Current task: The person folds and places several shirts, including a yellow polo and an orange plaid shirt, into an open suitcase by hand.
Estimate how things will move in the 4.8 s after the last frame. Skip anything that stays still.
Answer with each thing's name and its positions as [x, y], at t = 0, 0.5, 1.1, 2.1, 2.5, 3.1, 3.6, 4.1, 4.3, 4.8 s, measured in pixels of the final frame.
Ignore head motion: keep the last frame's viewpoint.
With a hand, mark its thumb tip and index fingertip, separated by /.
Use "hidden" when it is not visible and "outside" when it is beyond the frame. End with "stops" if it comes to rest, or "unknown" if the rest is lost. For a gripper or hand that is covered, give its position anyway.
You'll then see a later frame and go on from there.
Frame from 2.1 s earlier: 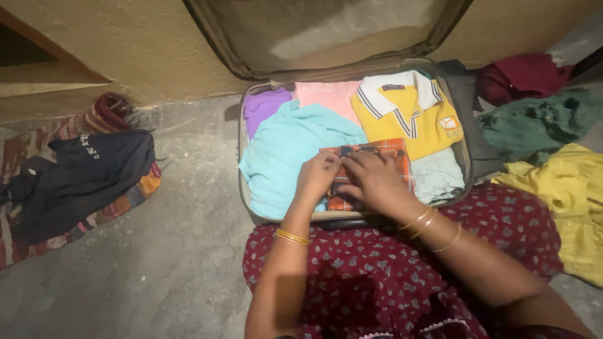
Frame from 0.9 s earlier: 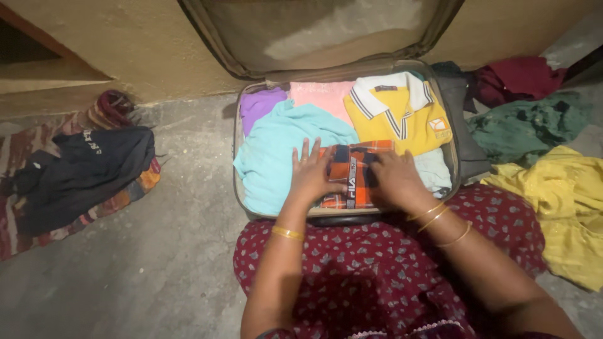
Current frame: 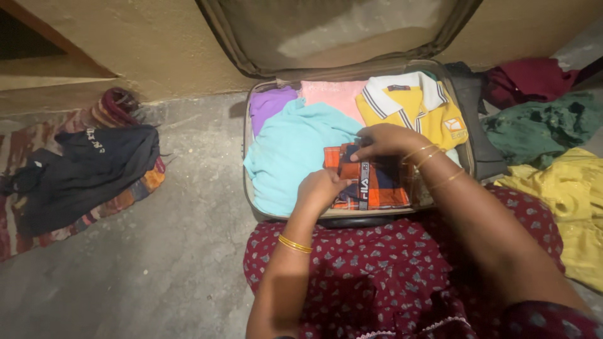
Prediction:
left hand: [351, 182]/[335, 188] [306, 144]/[305, 146] [311, 144]/[311, 141] [322, 160]/[321, 161] [328, 167]/[327, 163] [336, 164]/[334, 174] [351, 170]/[339, 172] [375, 182]/[357, 136] [376, 207]/[358, 146] [379, 205]/[359, 142]
right hand: [354, 161]/[362, 146] [369, 168]/[362, 151] [358, 200]/[355, 190] [388, 183]/[386, 171] [390, 185]/[386, 172] [390, 184]/[386, 171] [389, 183]/[386, 170] [377, 167]/[383, 137] [361, 192]/[369, 148] [372, 169]/[382, 133]

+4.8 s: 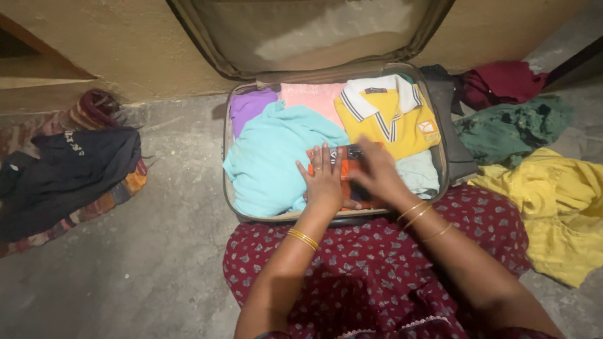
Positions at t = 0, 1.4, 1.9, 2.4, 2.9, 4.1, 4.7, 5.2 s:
left hand: [357, 208]/[338, 147] [359, 208]/[345, 147] [360, 208]/[340, 146] [359, 208]/[350, 147] [360, 209]/[354, 153] [359, 208]/[352, 152] [363, 208]/[345, 146] [348, 208]/[322, 146]
right hand: [350, 173]/[359, 138] [365, 147]/[363, 144] [364, 141]/[366, 140] [373, 153]/[364, 150] [371, 148]/[372, 143] [374, 151]/[375, 147] [377, 147]/[373, 130] [362, 192]/[364, 147]

